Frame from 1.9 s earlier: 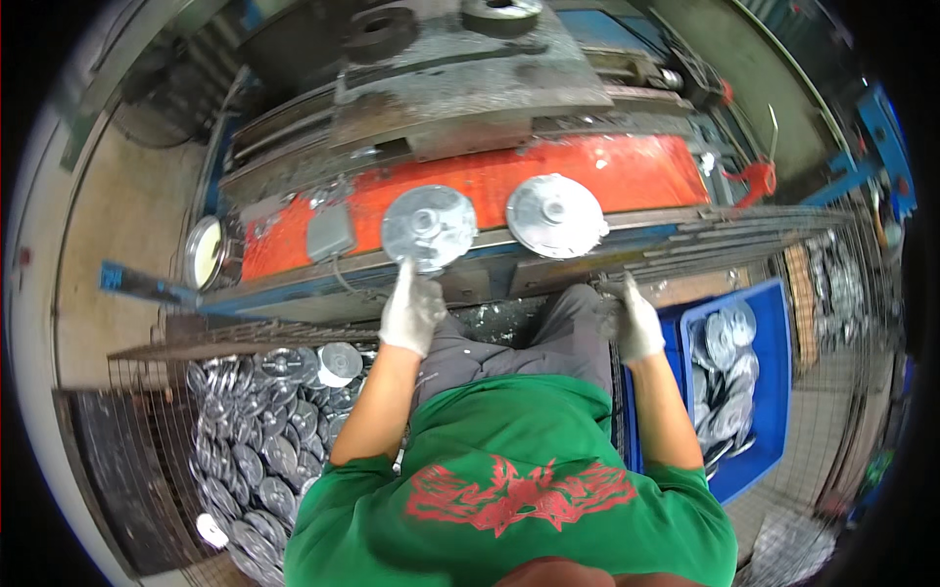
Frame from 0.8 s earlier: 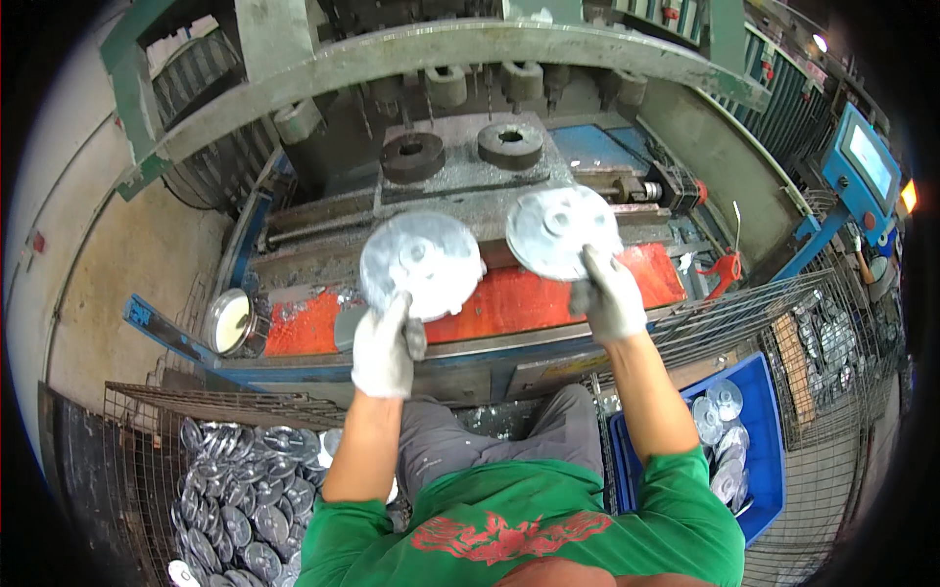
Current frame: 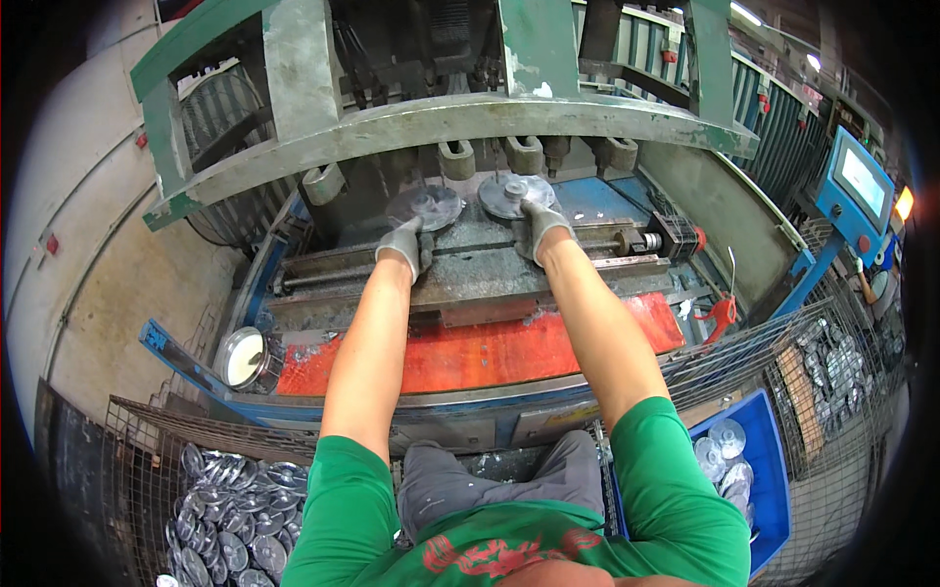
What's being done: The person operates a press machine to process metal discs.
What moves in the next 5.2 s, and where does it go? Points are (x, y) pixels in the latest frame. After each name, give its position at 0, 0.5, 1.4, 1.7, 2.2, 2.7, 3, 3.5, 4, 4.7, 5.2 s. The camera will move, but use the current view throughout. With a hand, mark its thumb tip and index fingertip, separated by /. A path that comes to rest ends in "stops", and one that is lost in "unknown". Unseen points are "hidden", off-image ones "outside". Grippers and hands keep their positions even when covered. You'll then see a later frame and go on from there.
round metal disc: hidden hidden outside outside outside outside outside outside (355, 455) (441, 384) (444, 382)
round metal disc: hidden hidden outside outside outside (327, 582) outside outside (369, 469) (542, 366) (544, 370)
left hand: (420, 216)/(423, 224) (419, 213)/(421, 223) (390, 415)/(356, 386) (300, 563)/(302, 574) outside (321, 584)/outside outside outside (355, 466)/(332, 459) (452, 437)/(435, 423) (411, 330)/(417, 331)
right hand: (521, 196)/(517, 202) (519, 192)/(513, 207) (507, 436)/(506, 416) (518, 434)/(505, 423) (494, 446)/(492, 436) (512, 426)/(482, 401) (508, 428)/(490, 414) (480, 469)/(475, 453) (394, 468)/(404, 446) (587, 400)/(583, 369) (555, 270)/(536, 277)

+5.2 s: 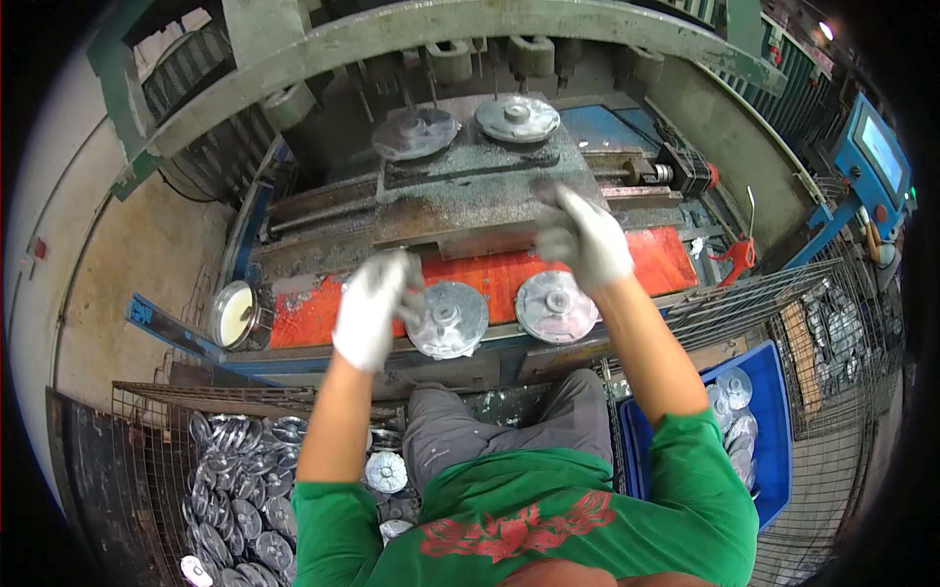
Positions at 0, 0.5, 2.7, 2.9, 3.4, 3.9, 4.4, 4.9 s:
round metal disc: (416, 134) (409, 126) (748, 458) hidden hidden hidden hidden hidden
round metal disc: (517, 119) (512, 116) (755, 468) hidden hidden hidden hidden hidden
round metal disc: (446, 320) (446, 320) (446, 320) (446, 320) (446, 319) (433, 318) (419, 184) (412, 129)
round metal disc: (557, 307) (557, 307) (557, 307) (557, 307) (552, 311) (551, 307) (534, 159) (517, 116)
left hand: (407, 264)/(415, 265) (402, 130)/(409, 137) (511, 369)/(514, 392) (457, 358)/(476, 376) (455, 337)/(459, 341) (435, 339)/(441, 342) (408, 203)/(414, 209) (417, 132)/(417, 143)
right hand: (568, 195)/(547, 203) (509, 125)/(502, 129) (749, 451)/(742, 443) (717, 415)/(702, 410) (578, 324)/(569, 329) (574, 328)/(563, 334) (561, 177)/(552, 186) (526, 118)/(523, 124)

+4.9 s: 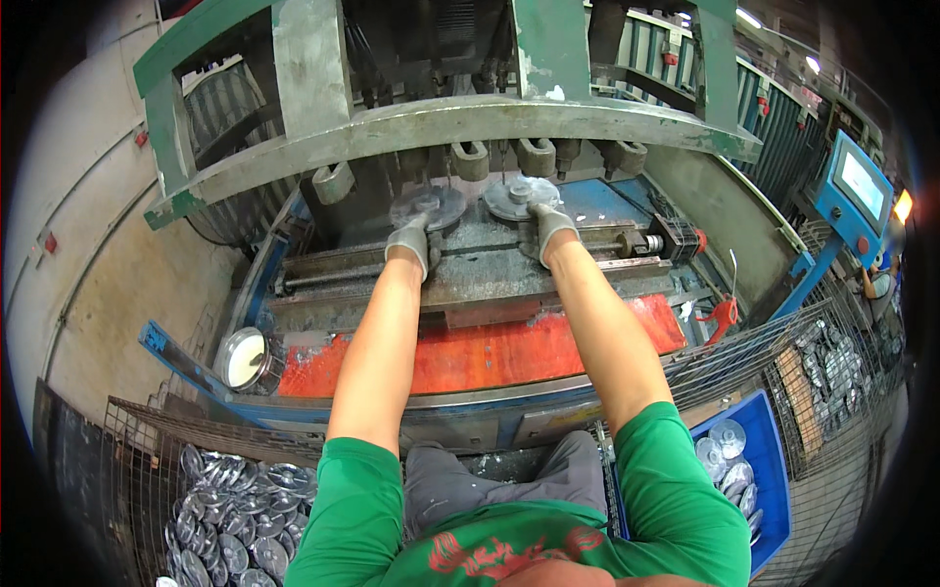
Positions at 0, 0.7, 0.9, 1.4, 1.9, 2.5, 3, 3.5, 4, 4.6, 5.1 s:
round metal disc: hidden hidden hidden hidden hidden outside (334, 561) (403, 461) (459, 381) stops
round metal disc: hidden hidden hidden hidden outside outside (355, 561) (436, 450) (551, 370) stops
left hand: (431, 210)/(431, 220) (386, 314)/(370, 322) (392, 406)/(373, 391) (301, 535)/(306, 538) outside outside (342, 575)/(330, 579) (377, 446)/(386, 443) (456, 413)/(461, 390) (417, 328)/(426, 330) (424, 212)/(428, 221)
right hand: (529, 199)/(526, 205) (605, 269)/(590, 266) (570, 386)/(565, 357) (534, 448)/(520, 427) (510, 448)/(477, 430) (518, 463)/(515, 442) (484, 474)/(481, 454) (476, 443)/(476, 451) (563, 387)/(554, 390) (569, 366)/(559, 379) (532, 203)/(527, 209)

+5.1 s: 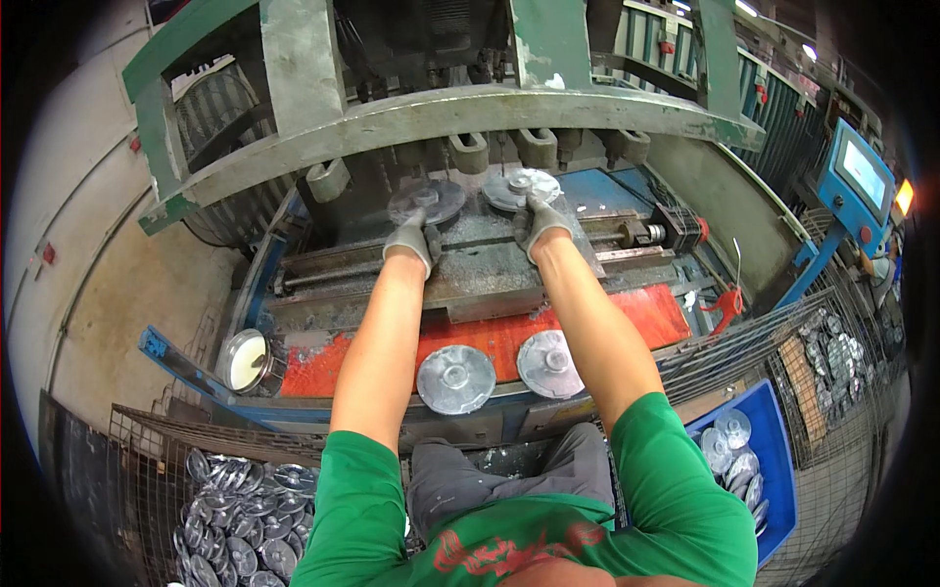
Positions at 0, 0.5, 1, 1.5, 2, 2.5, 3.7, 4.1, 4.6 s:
round metal disc: (427, 201) (440, 195) (430, 195) (479, 258) (714, 444) (724, 453) hidden hidden hidden
round metal disc: (523, 189) (521, 189) (512, 185) (522, 216) (719, 436) (714, 450) stops
round metal disc: (455, 380) (455, 380) (455, 380) (455, 380) (455, 380) (455, 380) (448, 365) (420, 218) (423, 199)
round metal disc: (554, 364) (554, 364) (554, 364) (554, 364) (554, 364) (554, 364) (578, 343) (529, 199) (522, 188)
left hand: (421, 204)/(424, 213) (441, 198)/(441, 206) (429, 195)/(431, 198) (469, 266)/(473, 276) (659, 446)/(641, 452) (461, 415)/(479, 430) (440, 388)/(449, 393) (409, 227)/(411, 239) (419, 203)/(420, 210)
right hand: (529, 193)/(525, 198) (526, 191)/(526, 201) (526, 177)/(524, 183) (570, 218)/(554, 218) (735, 462)/(728, 455) (729, 458)/(723, 469) (595, 362)/(588, 364) (545, 206)/(543, 202) (527, 191)/(527, 195)

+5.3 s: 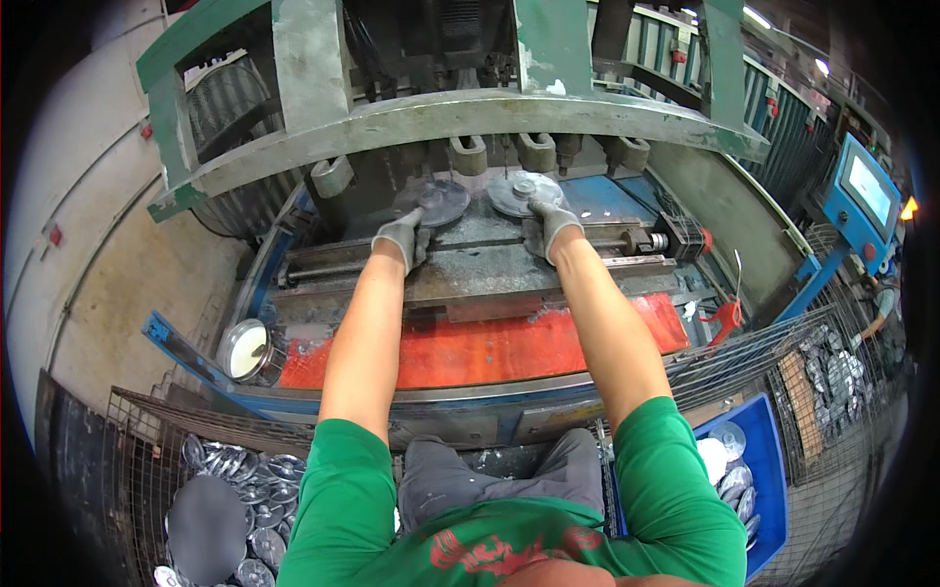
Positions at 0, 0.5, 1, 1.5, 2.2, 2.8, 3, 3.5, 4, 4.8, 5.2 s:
round metal disc: hidden hidden (319, 580) outside (356, 578) (392, 387) (442, 375) (457, 374) stops
round metal disc: hidden hidden outside outside outside (435, 443) (511, 398) (540, 366) stops
left hand: (422, 207)/(422, 216) (375, 386)/(359, 374) (255, 513)/(246, 501) outside (366, 586)/(362, 584) (368, 409)/(388, 400) (427, 384)/(440, 386) (448, 389)/(463, 403) (426, 348)/(441, 367) (435, 200)/(435, 209) (426, 206)/(429, 212)
right hand: (529, 200)/(531, 203) (606, 317)/(590, 317) (537, 450)/(535, 438) (509, 451)/(491, 422) (513, 458)/(519, 437) (465, 461)/(469, 464) (536, 420)/(530, 426) (551, 383)/(540, 392) (549, 365)/(543, 382) (530, 194)/(524, 204) (527, 188)/(522, 193)

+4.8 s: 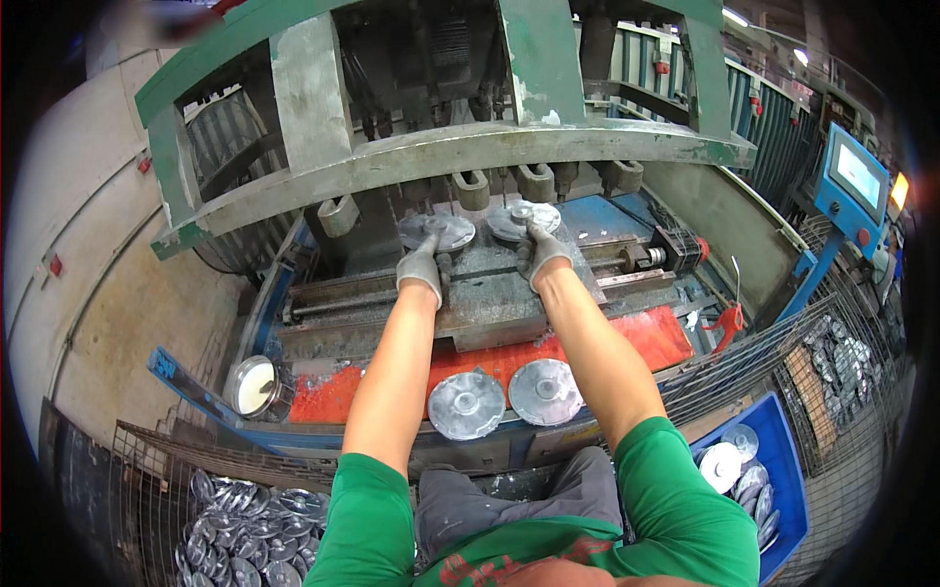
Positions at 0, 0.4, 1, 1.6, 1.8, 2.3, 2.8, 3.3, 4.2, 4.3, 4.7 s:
round metal disc: (436, 232) (430, 238) (647, 415) (734, 465) hidden hidden hidden hidden hidden hidden hidden
round metal disc: (524, 220) (514, 216) (652, 388) (745, 465) (745, 465) (745, 465) (745, 465) (745, 465) (745, 465) (745, 465) hidden
round metal disc: (466, 405) (466, 405) (466, 405) (466, 405) (467, 402) (427, 290) (428, 229) (435, 232) stops
round metal disc: (546, 392) (546, 392) (546, 392) (546, 392) (546, 389) (539, 255) (520, 215) stops
left hand: (436, 231)/(437, 240) (428, 237)/(432, 243) (602, 426)/(595, 434) (439, 432)/(461, 445) (462, 417)/(467, 427) (417, 306)/(424, 315) (423, 235)/(429, 245) (422, 234)/(428, 247) (417, 241)/(421, 267) (381, 275)/(385, 307) (397, 432)/(377, 418)
right hand: (529, 220)/(524, 230) (526, 214)/(522, 219) (659, 412)/(637, 401) (615, 448)/(603, 451) (556, 403)/(552, 414) (564, 262)/(557, 274) (520, 221)/(518, 225) (529, 222)/(532, 230) (546, 223)/(540, 231) (573, 220)/(560, 241) (572, 404)/(568, 420)

